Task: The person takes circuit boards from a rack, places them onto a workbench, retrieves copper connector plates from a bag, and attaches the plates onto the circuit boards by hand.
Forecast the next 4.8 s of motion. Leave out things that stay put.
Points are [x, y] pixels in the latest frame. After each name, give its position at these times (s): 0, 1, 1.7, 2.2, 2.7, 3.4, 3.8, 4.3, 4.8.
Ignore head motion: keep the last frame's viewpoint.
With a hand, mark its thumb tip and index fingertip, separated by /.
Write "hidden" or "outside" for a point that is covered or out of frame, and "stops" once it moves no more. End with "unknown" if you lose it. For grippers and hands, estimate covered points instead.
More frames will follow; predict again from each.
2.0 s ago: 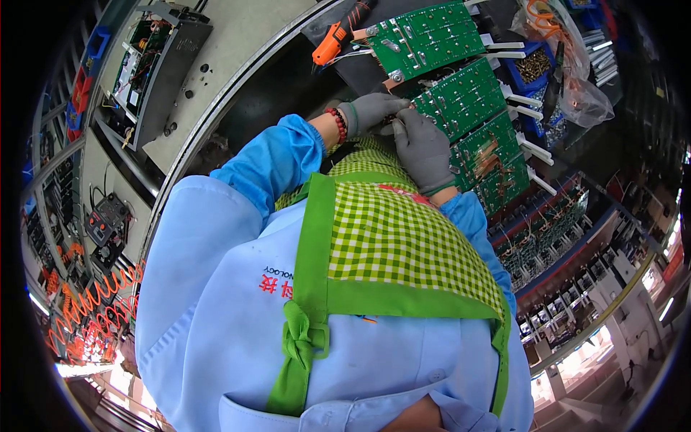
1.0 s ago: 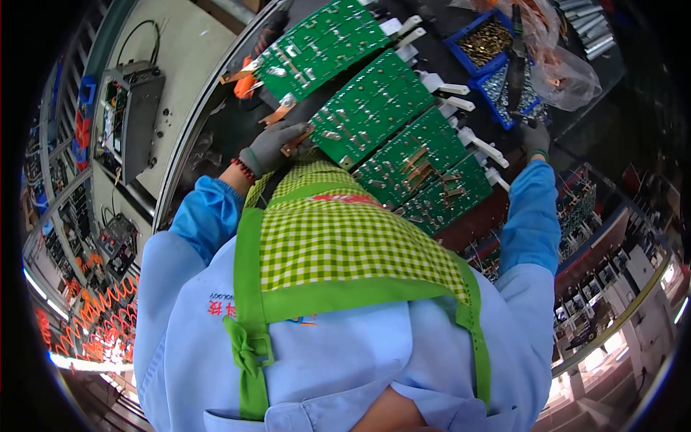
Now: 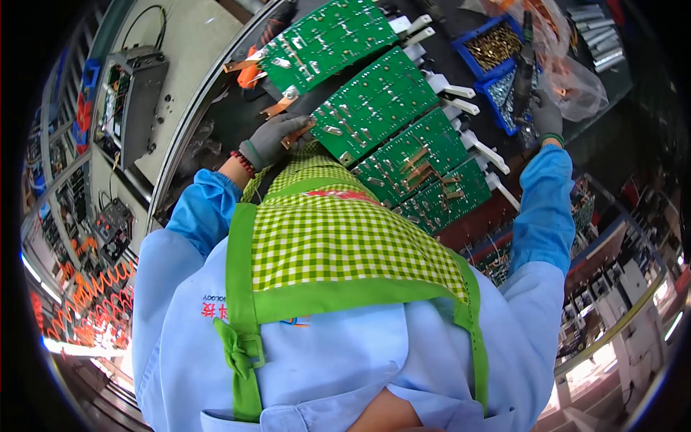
copper connector plate: [298, 133] [306, 128] [319, 127] [316, 125] [310, 131] [316, 119] [309, 122] [300, 126] [318, 131]
left hand: [302, 117]/[312, 123] [310, 118]/[319, 124] [325, 113]/[334, 122] [322, 112]/[330, 127] [319, 109]/[329, 126] [321, 111]/[316, 128] [316, 106]/[319, 117] [316, 103]/[320, 111] [324, 108]/[328, 123]
right hand: [532, 100]/[533, 92] [457, 100]/[462, 79] [325, 120]/[325, 113] [342, 108]/[343, 101] [324, 125]/[328, 116] [349, 125]/[349, 116] [330, 125]/[331, 115] [318, 126]/[319, 115] [323, 124]/[326, 119]

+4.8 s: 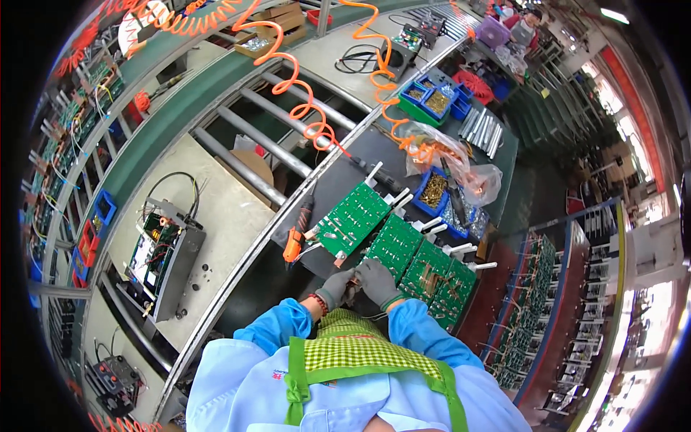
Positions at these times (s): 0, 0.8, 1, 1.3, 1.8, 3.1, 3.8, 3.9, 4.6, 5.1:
copper connector plate: hidden hidden hidden hidden hidden hidden [450, 293] [454, 289] [458, 277] [427, 281]
left hand: [349, 268]/[355, 277] [353, 269]/[357, 276] [350, 266]/[357, 273] [350, 266]/[356, 274] [350, 265]/[355, 275] [341, 262]/[345, 267] [347, 307]/[355, 305] [354, 303]/[361, 302] [361, 296]/[364, 292] [364, 291]/[369, 289]
right hand: [355, 276]/[356, 273] [358, 274]/[361, 270] [355, 273]/[358, 270] [357, 274]/[359, 269] [358, 275]/[360, 269] [382, 278]/[388, 275] [455, 299]/[459, 292] [459, 295]/[461, 290] [462, 281]/[463, 278] [438, 283]/[435, 276]

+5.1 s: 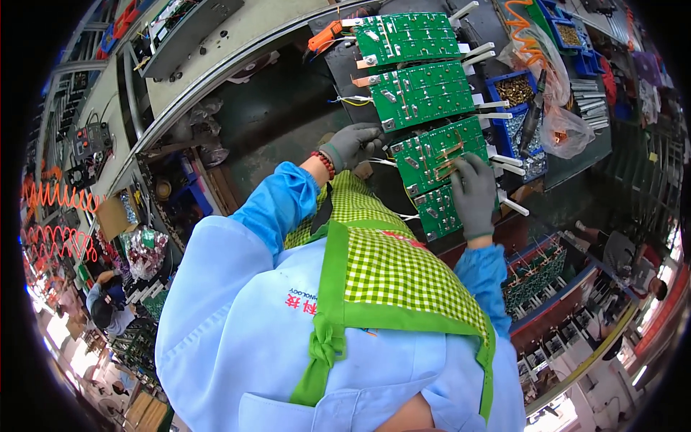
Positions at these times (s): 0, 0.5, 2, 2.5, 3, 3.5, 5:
copper connector plate: [450, 165] hidden [374, 133] [363, 137] [360, 134] [365, 133] [383, 132]
left hand: [375, 127]/[381, 130] [385, 126]/[392, 131] [381, 125]/[384, 131] [369, 128]/[371, 136] [364, 130]/[367, 137] [372, 127]/[374, 135] [386, 124]/[391, 135]
right hand: [460, 177]/[462, 168] [447, 150]/[446, 146] [548, 179]/[551, 174] [531, 169]/[534, 166] [539, 153]/[541, 147] [528, 141]/[530, 137] [396, 128]/[399, 121]

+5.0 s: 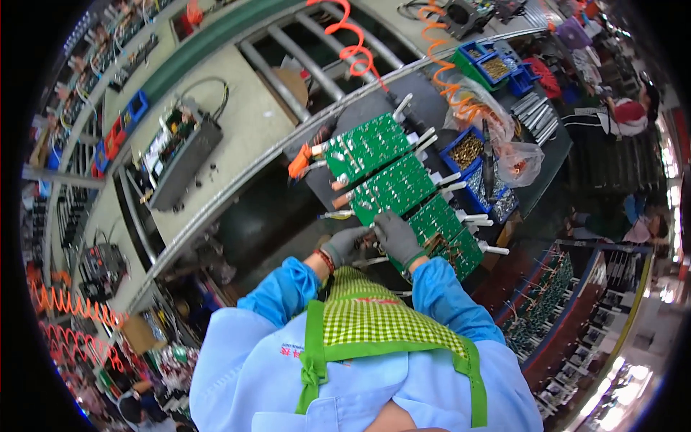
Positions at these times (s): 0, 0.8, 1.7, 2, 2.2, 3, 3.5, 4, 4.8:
left hand: [367, 225]/[374, 232] [363, 224]/[371, 232] [366, 221]/[372, 233] [366, 221]/[372, 232] [368, 224]/[372, 235] [365, 224]/[373, 232] [352, 248]/[357, 243] [355, 248]/[361, 242] [377, 235]/[379, 240]
right hand: [376, 227]/[377, 220] [373, 232]/[373, 226] [372, 230]/[374, 225] [373, 231]/[376, 225] [373, 233]/[379, 227] [376, 238]/[383, 232] [458, 233]/[462, 228] [466, 250]/[469, 244] [448, 266]/[453, 265]

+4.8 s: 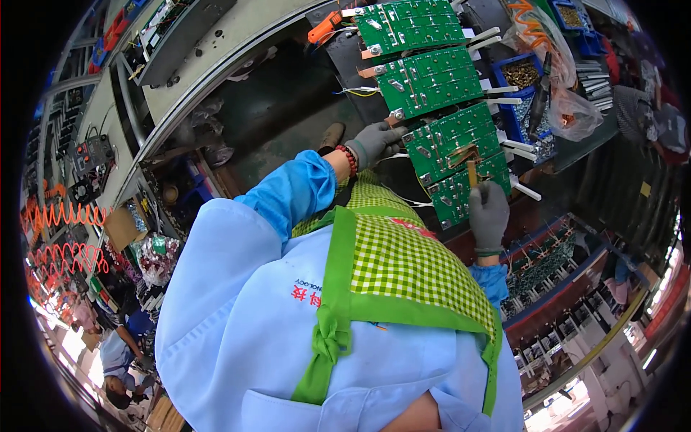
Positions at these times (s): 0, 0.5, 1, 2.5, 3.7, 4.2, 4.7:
copper connector plate: [473, 175] [433, 162] [407, 151] hidden hidden hidden [379, 137]
left hand: [402, 129]/[403, 134] [404, 137]/[405, 140] [402, 143]/[404, 151] [345, 95]/[346, 104] [379, 113]/[386, 124] [384, 120]/[383, 129] [386, 127]/[387, 133]
right hand: [476, 189]/[481, 189] [443, 174]/[447, 175] [418, 165]/[423, 159] [541, 334]/[560, 314] [470, 198]/[458, 193] [466, 197]/[456, 191] [516, 217]/[508, 213]

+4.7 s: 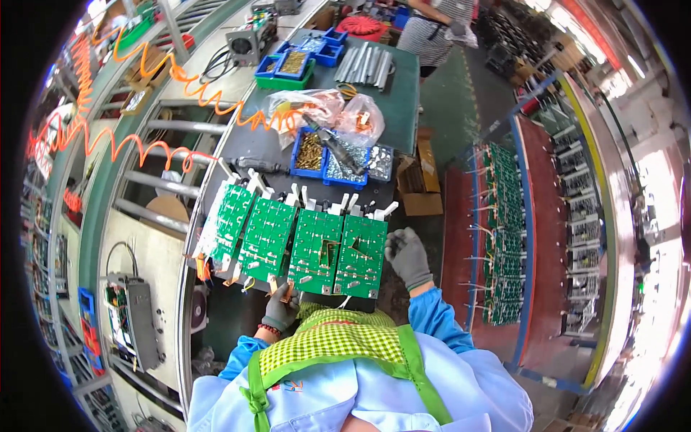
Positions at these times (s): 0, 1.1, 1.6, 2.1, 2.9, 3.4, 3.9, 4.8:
copper connector plate: [289, 292] [292, 304] [292, 302] [293, 298] [291, 295] [295, 301] [298, 285] [300, 281]
left hand: [285, 283]/[290, 285] [297, 309]/[292, 296] [291, 299]/[291, 293] [299, 298]/[298, 298] [288, 289]/[291, 290] [290, 296]/[293, 292] [294, 281]/[301, 284] [295, 276]/[301, 287]
right hand: [409, 229]/[400, 236] [387, 163]/[386, 158] [372, 154]/[371, 150] [361, 149]/[358, 150] [358, 148]/[353, 142] [342, 208]/[342, 202] [299, 281]/[298, 276] [303, 277]/[292, 263]

